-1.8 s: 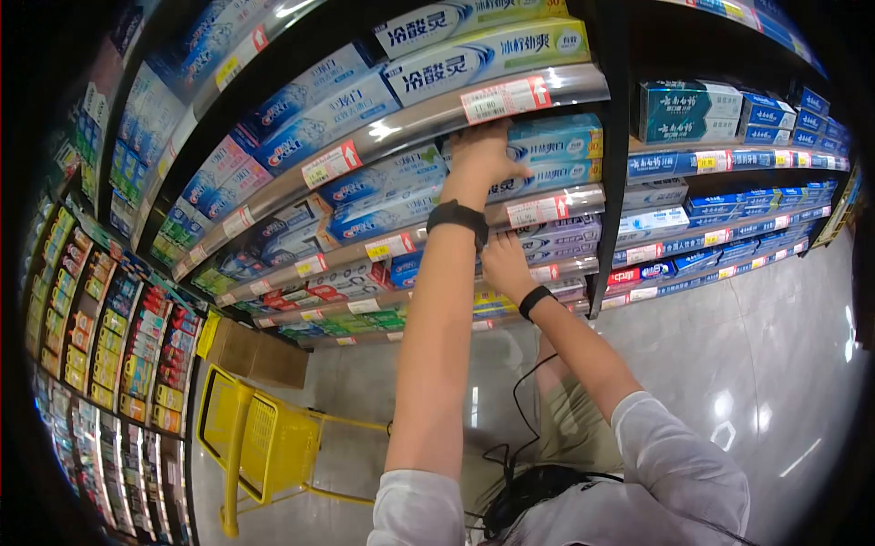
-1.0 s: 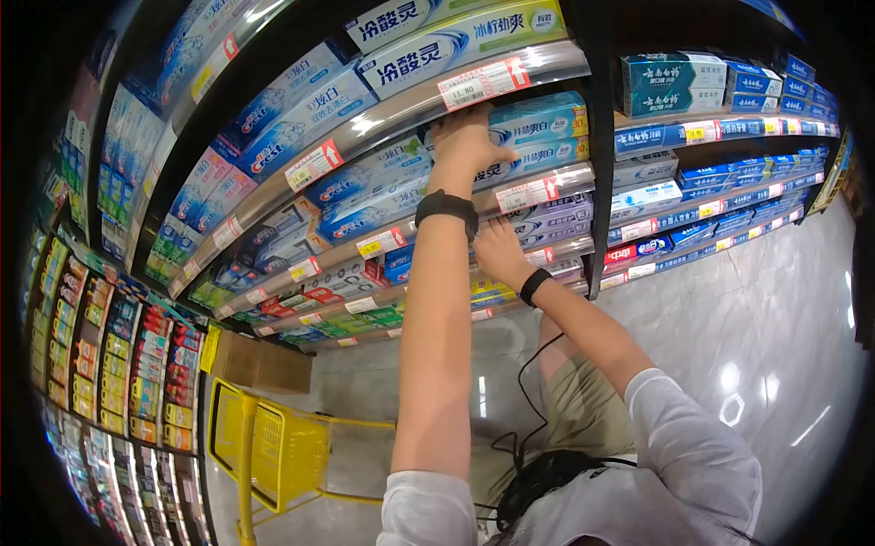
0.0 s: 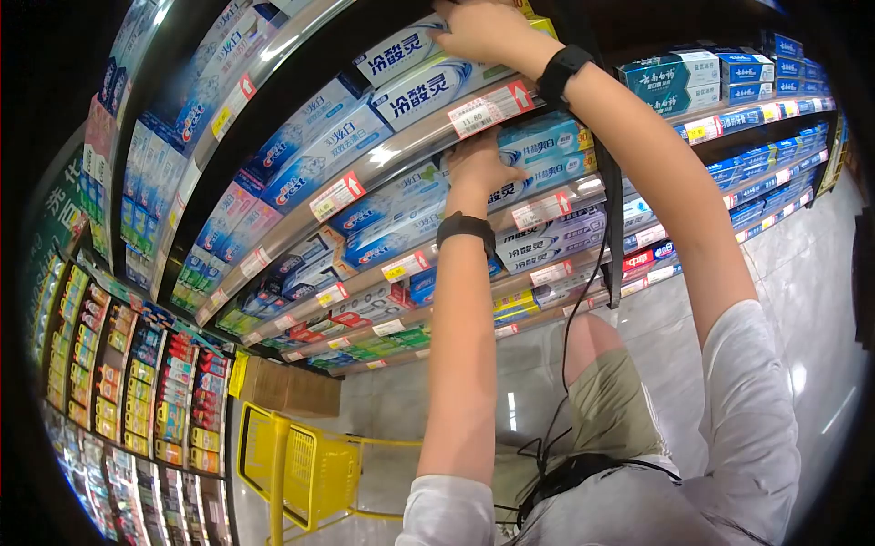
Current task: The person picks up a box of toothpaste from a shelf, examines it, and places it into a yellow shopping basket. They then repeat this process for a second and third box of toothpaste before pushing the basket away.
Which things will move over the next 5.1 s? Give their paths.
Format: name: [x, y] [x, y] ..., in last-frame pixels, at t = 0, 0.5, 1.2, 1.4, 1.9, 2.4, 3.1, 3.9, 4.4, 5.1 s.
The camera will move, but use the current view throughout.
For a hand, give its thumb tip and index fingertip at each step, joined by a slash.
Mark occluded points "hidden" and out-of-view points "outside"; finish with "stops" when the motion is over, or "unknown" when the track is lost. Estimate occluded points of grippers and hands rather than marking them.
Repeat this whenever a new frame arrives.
yellow shopping basket cart: [306, 468] [306, 468] [306, 468] [279, 476] [290, 487] [313, 528] [324, 512] [336, 434] [359, 402] [363, 391]
left hand: [525, 178]/[493, 126] [525, 177]/[495, 124] [308, 362]/[299, 359] [295, 419]/[282, 417] [287, 528]/[284, 536] outside [338, 511]/[346, 523] [362, 438]/[365, 449] [393, 415]/[393, 428] [398, 413]/[389, 408]
right hand: [440, 29]/[444, 1] [445, 33]/outside [437, 28]/outside [442, 22]/outside [435, 37]/outside [429, 39]/outside [435, 39]/outside [444, 35]/[456, 1] [452, 34]/outside [474, 63]/[458, 25]

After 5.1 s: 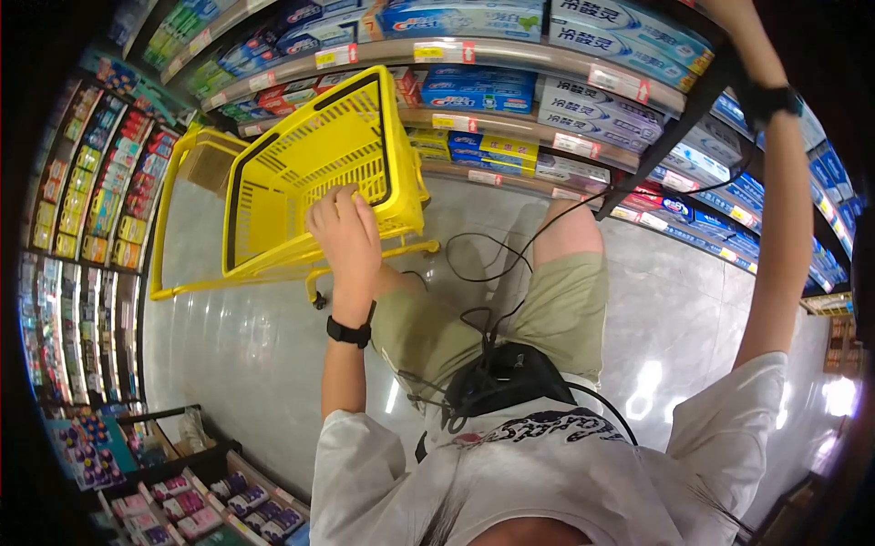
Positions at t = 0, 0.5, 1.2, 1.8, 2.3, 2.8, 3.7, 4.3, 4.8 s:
white and purple toothpaste box: [602, 105] [602, 105] [592, 115] [341, 150] [226, 162] [328, 206] [366, 201] stops
left hand: [367, 201]/[360, 191] [562, 138]/[568, 111] [557, 129]/[564, 102] [283, 190]/[260, 152] [197, 216]/[171, 183] [295, 235]/[291, 214] [308, 217]/[305, 216] [518, 195]/[521, 185] [570, 125]/[581, 105]

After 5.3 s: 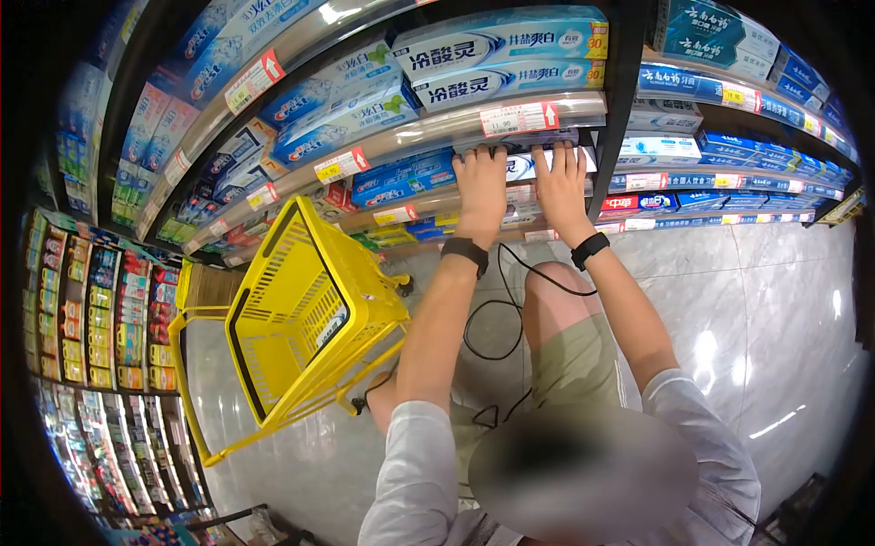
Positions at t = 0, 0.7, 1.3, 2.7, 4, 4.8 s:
white and purple toothpaste box: [524, 167] [485, 191] [283, 320] [326, 330] stops
left hand: [496, 167]/[497, 152] [471, 223]/[472, 202] [284, 352]/[261, 334] [278, 357]/[285, 362] [388, 306]/[346, 287] [475, 211]/[470, 180]
right hand: [545, 171]/[539, 147] [524, 192]/[509, 161] [312, 315]/[284, 292] [317, 303]/[315, 297] [381, 308]/[369, 286] [549, 154]/[554, 127]

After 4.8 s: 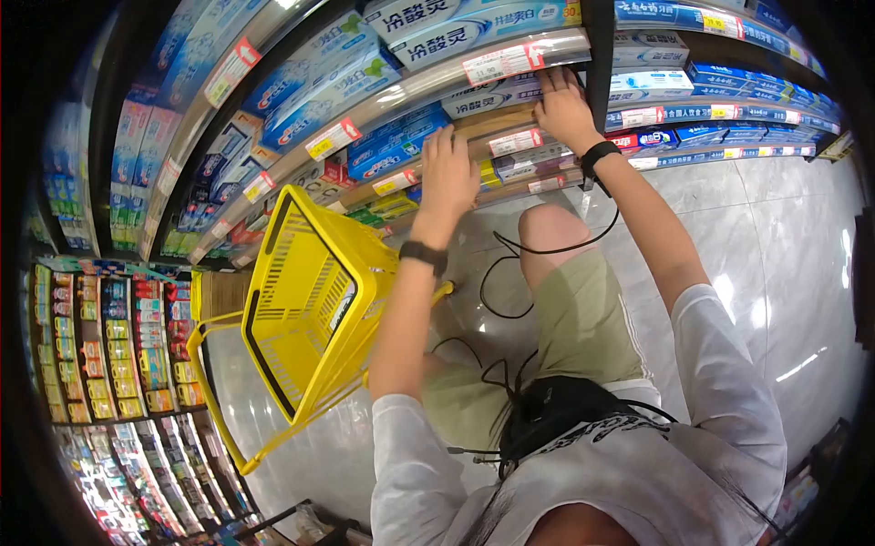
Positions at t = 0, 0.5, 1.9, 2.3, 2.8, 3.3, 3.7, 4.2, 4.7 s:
pair of white and purple toothpaste boxes: [503, 96] [509, 96] [424, 206] [306, 296] [296, 309] [292, 311] [297, 314] [304, 328] [308, 338]
left hand: [473, 163]/[464, 133] [503, 131]/[489, 82] [404, 263]/[373, 218] [314, 336]/[280, 333] [301, 332]/[281, 328] [276, 334]/[256, 338] [275, 337]/[266, 331] [285, 351]/[280, 343] [282, 359]/[283, 352]
right hand: [540, 100]/[541, 72] [537, 99]/[526, 68] [507, 177]/[479, 144] [326, 281]/[298, 257] [299, 296]/[275, 257] [292, 282]/[297, 233] [290, 266]/[300, 239] [302, 281]/[308, 254] [310, 308]/[312, 265]

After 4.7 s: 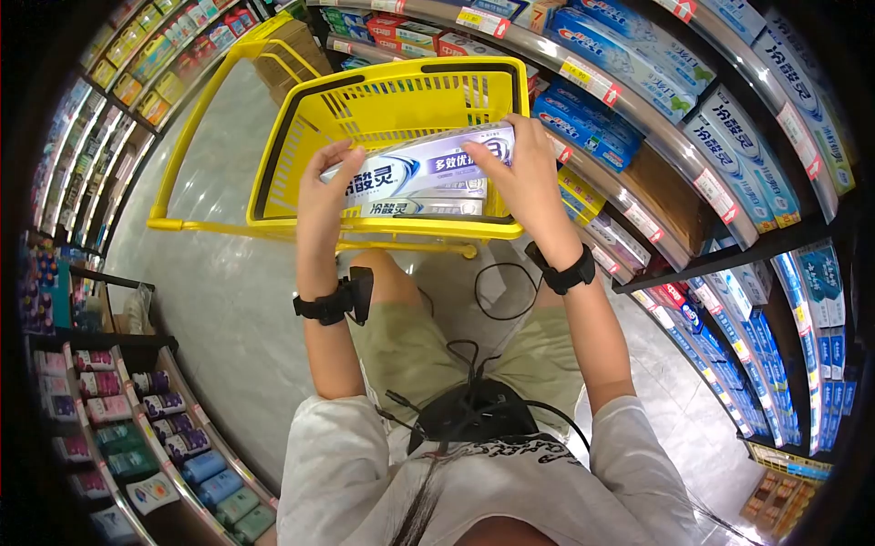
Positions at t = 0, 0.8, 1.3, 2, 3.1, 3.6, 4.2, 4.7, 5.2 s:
pair of white and purple toothpaste boxes: [417, 164] [408, 191] [415, 199] [419, 183] stops
light blue toothpaste box: [756, 153] [756, 153] [756, 153] [756, 153] [751, 154] [744, 151] [676, 198] [432, 158] [419, 158]
left hand: [355, 151]/[349, 145] [356, 161]/[355, 164] [380, 177]/[371, 187] [379, 180]/[370, 179] [742, 134]/[748, 101] [729, 145]/[745, 101] [625, 196]/[645, 131] [368, 136]/[357, 145] [363, 136]/[355, 157]
right hand: [469, 149]/[505, 125] [457, 209]/[486, 163] [469, 213]/[492, 177] [476, 178]/[491, 171] [779, 162]/[780, 165] [786, 169]/[783, 173] [702, 230]/[755, 197] [480, 140]/[499, 122] [453, 152]/[479, 128]

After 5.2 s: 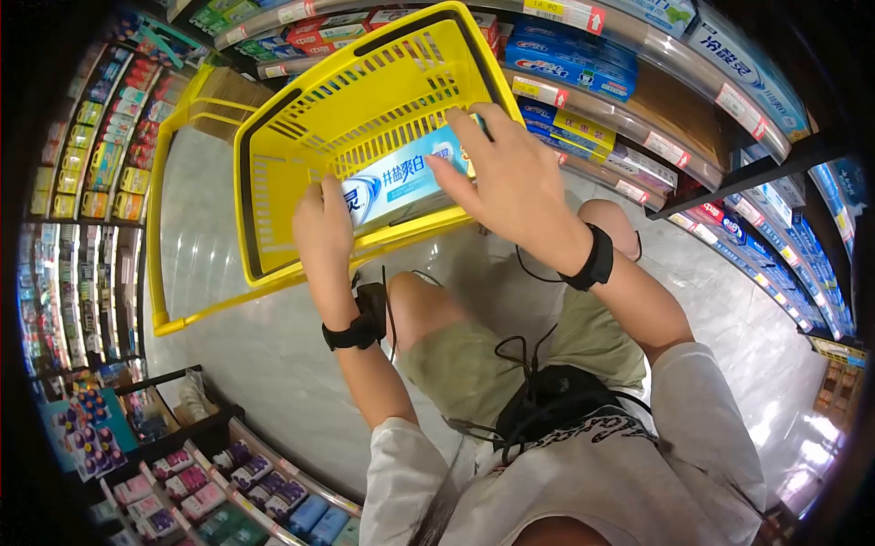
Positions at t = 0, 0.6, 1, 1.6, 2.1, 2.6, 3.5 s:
yellow shopping basket cart: [366, 143] [366, 143] [371, 148] [313, 201] [273, 213] [277, 171] [278, 209]
light blue toothpaste box: [401, 177] [425, 199] [419, 212] [308, 199] stops
left hand: [328, 174]/[330, 194] [346, 190]/[341, 207] [350, 203]/[342, 219] [315, 253]/[309, 272] [279, 226]/[275, 244] [275, 186]/[266, 202] [164, 361]/[152, 365]
right hand: [437, 162]/[457, 120] [459, 160]/[474, 155] [470, 165]/[493, 132] [396, 210]/[415, 175] [333, 153]/[349, 148] [334, 118]/[348, 112] [334, 113]/[327, 74]

